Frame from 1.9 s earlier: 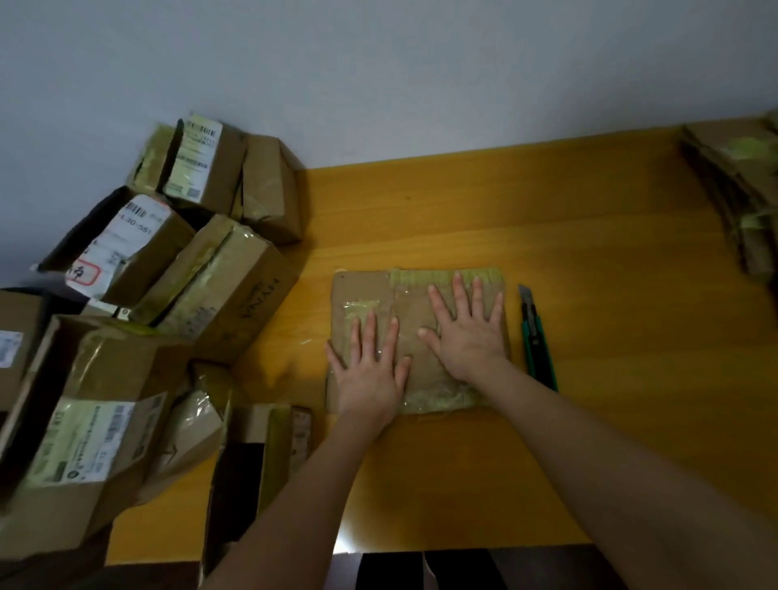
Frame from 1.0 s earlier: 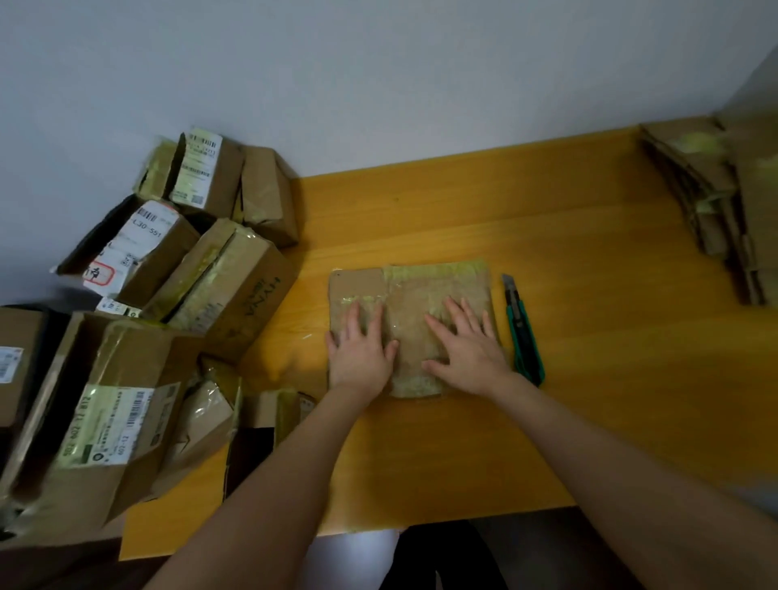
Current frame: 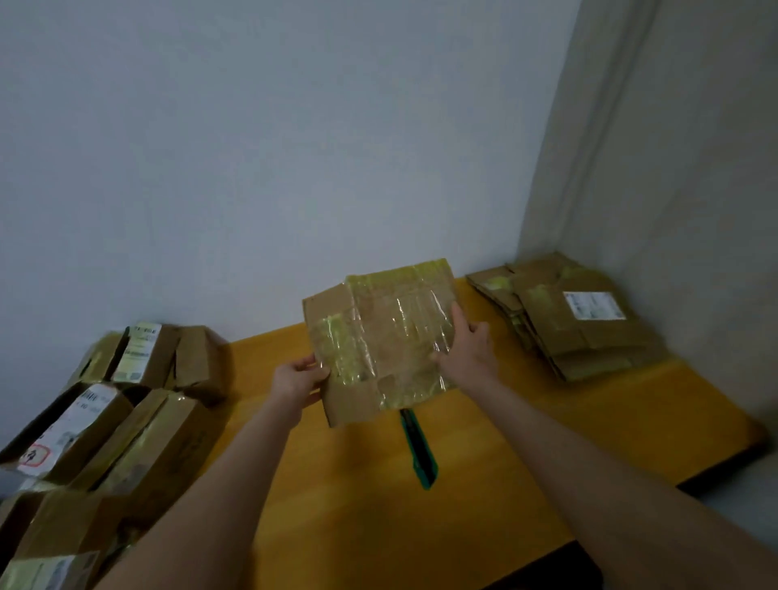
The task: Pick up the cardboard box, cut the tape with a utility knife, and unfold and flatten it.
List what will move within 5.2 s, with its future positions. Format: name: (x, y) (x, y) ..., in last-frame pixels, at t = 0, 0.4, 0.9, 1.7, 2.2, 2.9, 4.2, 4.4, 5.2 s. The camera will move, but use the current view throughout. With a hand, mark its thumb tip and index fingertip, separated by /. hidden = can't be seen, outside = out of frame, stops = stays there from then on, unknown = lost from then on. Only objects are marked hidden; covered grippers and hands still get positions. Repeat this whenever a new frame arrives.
flattened taped cardboard box: (383, 341) (515, 254) (580, 251) (528, 279) stops
small narrow taped cardboard box: outside outside outside outside outside outside (321, 385) (327, 397) (294, 420)
green utility knife: (418, 448) (418, 448) (418, 448) (418, 448) (418, 448) (418, 448) (418, 448) (418, 448) (370, 436)
left hand: (328, 374)/(320, 361) (447, 280)/(445, 274) (540, 280)/(525, 264) (380, 374)/(363, 348) (217, 458)/(214, 424) (181, 529)/(180, 507) (322, 391)/(304, 378) (340, 414)/(304, 393) (289, 441)/(292, 390)
right hand: (433, 352)/(456, 298) (531, 261)/(548, 230) (560, 297)/(562, 268) (413, 343)/(402, 318) (251, 445)/(259, 415) (228, 551)/(235, 540) (326, 406)/(342, 388) (352, 418)/(346, 405) (363, 437)/(375, 424)

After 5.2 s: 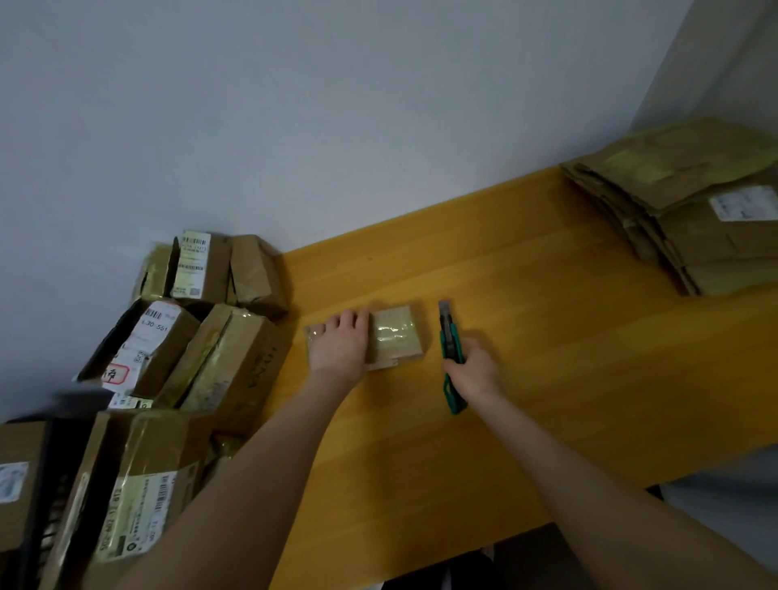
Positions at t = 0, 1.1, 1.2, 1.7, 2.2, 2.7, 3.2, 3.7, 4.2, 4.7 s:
small narrow taped cardboard box: (368, 339) (357, 346) (357, 346) (368, 368) (350, 366) (357, 363) (377, 382) (390, 366) (350, 327) (346, 325)
green utility knife: (451, 356) (449, 376) (449, 378) (420, 352) (398, 324) (408, 314) (406, 336) (433, 360) (401, 310) (394, 310)
left hand: (365, 360)/(362, 306) (353, 361)/(354, 308) (355, 361)/(355, 307) (387, 374)/(348, 336) (338, 347)/(332, 347) (353, 358)/(337, 335) (346, 355)/(341, 342) (380, 350)/(380, 360) (343, 332)/(332, 331) (352, 333)/(331, 327)
right hand: (445, 358)/(455, 343) (434, 375)/(429, 344) (434, 379)/(428, 349) (410, 344)/(416, 354) (387, 317)/(388, 325) (397, 306)/(402, 307) (396, 332)/(399, 337) (419, 353)/(426, 358) (386, 308)/(389, 306) (397, 321)/(392, 279)

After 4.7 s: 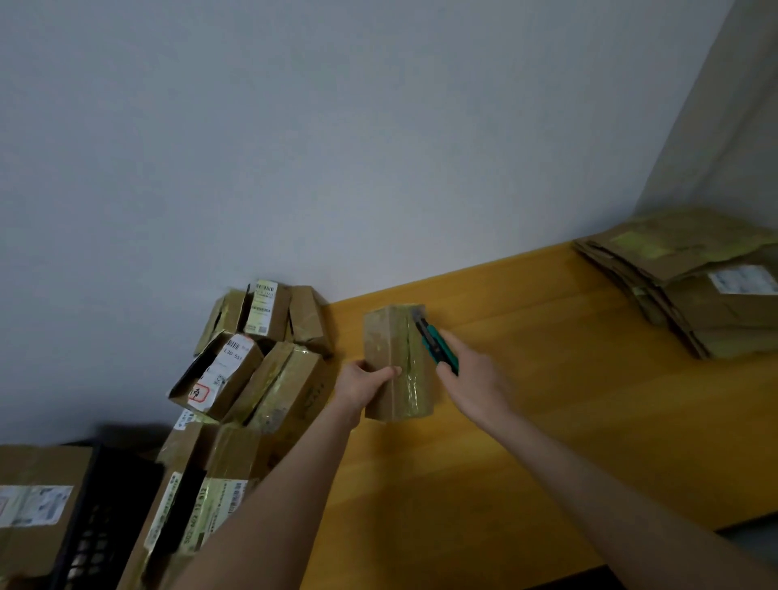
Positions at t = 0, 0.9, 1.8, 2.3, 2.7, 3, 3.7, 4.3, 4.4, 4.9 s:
small narrow taped cardboard box: (397, 361) (392, 351) (397, 380) (399, 379) (395, 380) (395, 391) (394, 394) (393, 393) (393, 391) (405, 435)
green utility knife: (440, 350) (442, 398) (452, 371) (465, 387) (476, 397) (485, 417) (479, 424) (487, 440) (492, 439) (501, 399)
left hand: (401, 369)/(380, 365) (398, 354)/(376, 355) (405, 402)/(403, 411) (430, 408)/(426, 346) (422, 402)/(419, 350) (421, 415)/(422, 363) (422, 418)/(421, 366) (423, 417)/(423, 366) (427, 413)/(419, 364) (413, 408)/(385, 376)
right hand: (443, 358)/(439, 324) (429, 386)/(426, 367) (450, 369)/(453, 374) (462, 386)/(465, 391) (470, 398)/(470, 387) (479, 413)/(478, 393) (469, 414)/(467, 391) (474, 430)/(466, 419) (478, 428)/(469, 419) (498, 409)/(513, 375)

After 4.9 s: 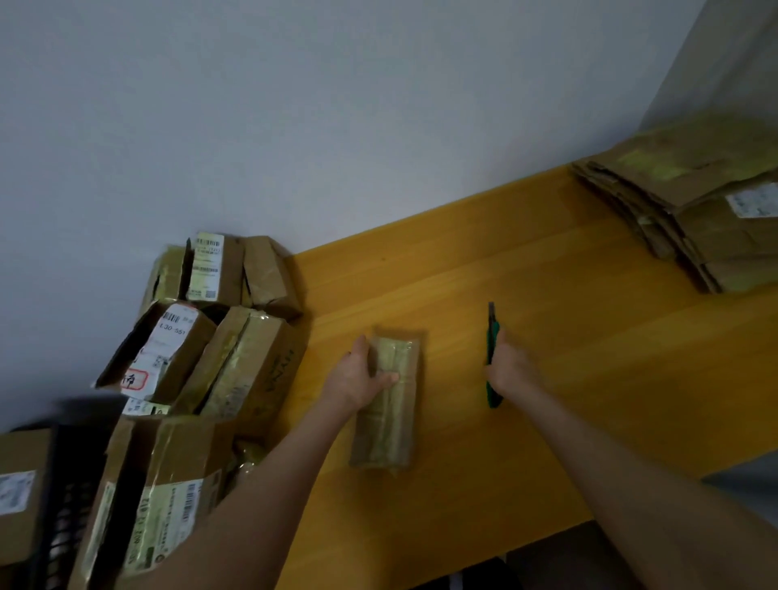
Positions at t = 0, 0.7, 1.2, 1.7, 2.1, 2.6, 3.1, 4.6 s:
small narrow taped cardboard box: (388, 400) (394, 407) (392, 408) (391, 407) (411, 398) (410, 409) (382, 374) (397, 375)
green utility knife: (494, 355) (536, 348) (536, 348) (536, 348) (531, 337) (448, 369) (427, 371) (493, 370)
left hand: (396, 372)/(363, 337) (397, 385)/(365, 338) (403, 385)/(370, 354) (396, 379)/(367, 341) (417, 375)/(396, 371) (408, 371)/(396, 370) (381, 351)/(343, 335) (380, 361)/(359, 349)
right hand: (489, 364)/(505, 326) (412, 372)/(419, 388) (397, 382)/(405, 385) (403, 380)/(410, 395) (515, 364)/(539, 333) (444, 378)/(444, 364) (417, 360)/(417, 323) (487, 370)/(495, 338)

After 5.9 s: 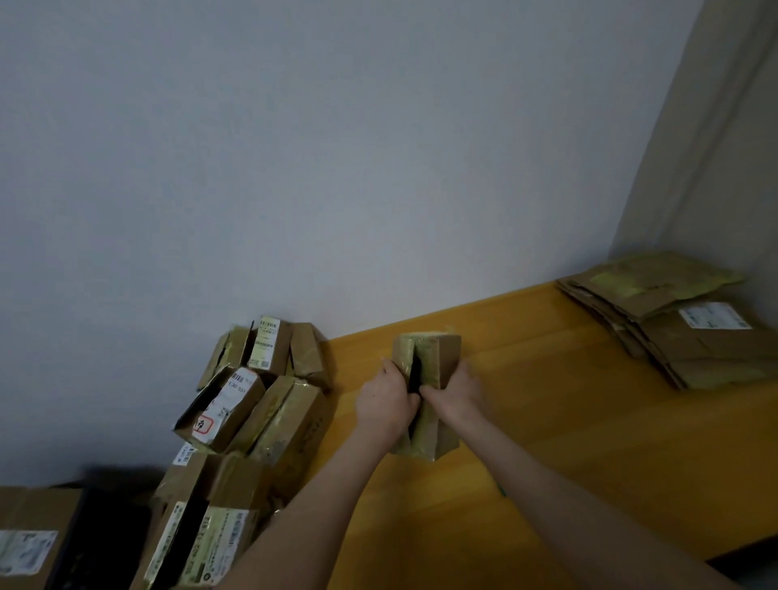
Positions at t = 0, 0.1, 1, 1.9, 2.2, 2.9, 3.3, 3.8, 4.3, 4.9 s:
small narrow taped cardboard box: (425, 394) (426, 396) (425, 413) (407, 410) (412, 409) (418, 384) (409, 349) (421, 354) (416, 383) (413, 402)
left hand: (410, 389)/(388, 369) (401, 382)/(391, 382) (395, 394)/(397, 409) (378, 389)/(381, 400) (378, 393)/(382, 397) (401, 350)/(399, 367) (385, 349)/(343, 339) (335, 331)/(368, 349) (377, 390)/(375, 348) (377, 372)/(375, 351)
right hand: (421, 387)/(452, 363) (423, 385)/(452, 364) (441, 412)/(446, 403) (437, 403)/(427, 402) (449, 399)/(443, 394) (463, 340)/(463, 349) (465, 328)/(464, 351) (485, 352)/(479, 346) (451, 368)/(449, 360) (436, 393)/(439, 339)

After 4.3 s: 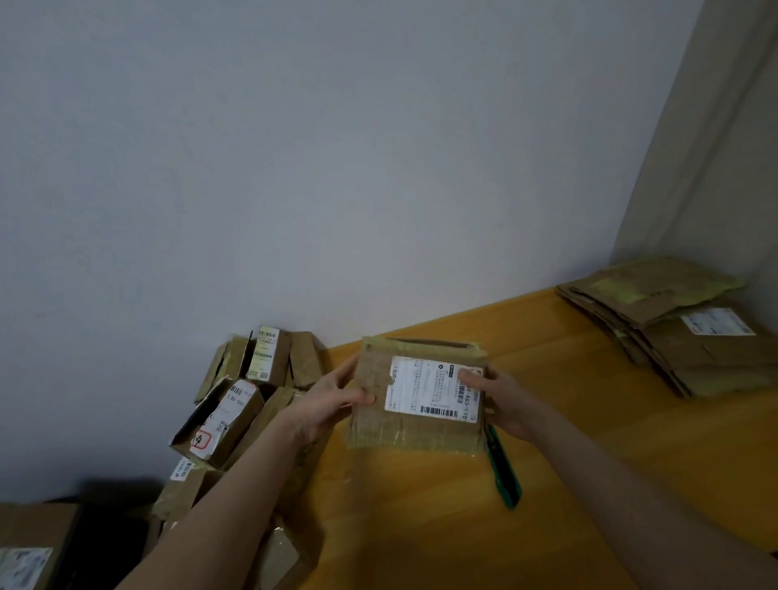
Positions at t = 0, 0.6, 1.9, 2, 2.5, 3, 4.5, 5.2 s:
small narrow taped cardboard box: (418, 395) (416, 414) (426, 398) (416, 400) (408, 393) (424, 405) (424, 471) (415, 440)
left hand: (378, 404)/(376, 359) (379, 385)/(376, 362) (403, 359)/(407, 370) (396, 360)/(401, 367) (367, 398)/(361, 386) (373, 407)/(360, 426) (416, 479)/(402, 445) (362, 423)/(354, 421)
right hand: (454, 380)/(451, 370) (439, 406)/(441, 350) (441, 368)/(467, 342) (457, 355)/(458, 363) (467, 348)/(461, 366) (480, 362)/(464, 355) (418, 475)/(419, 438) (462, 464)/(476, 426)

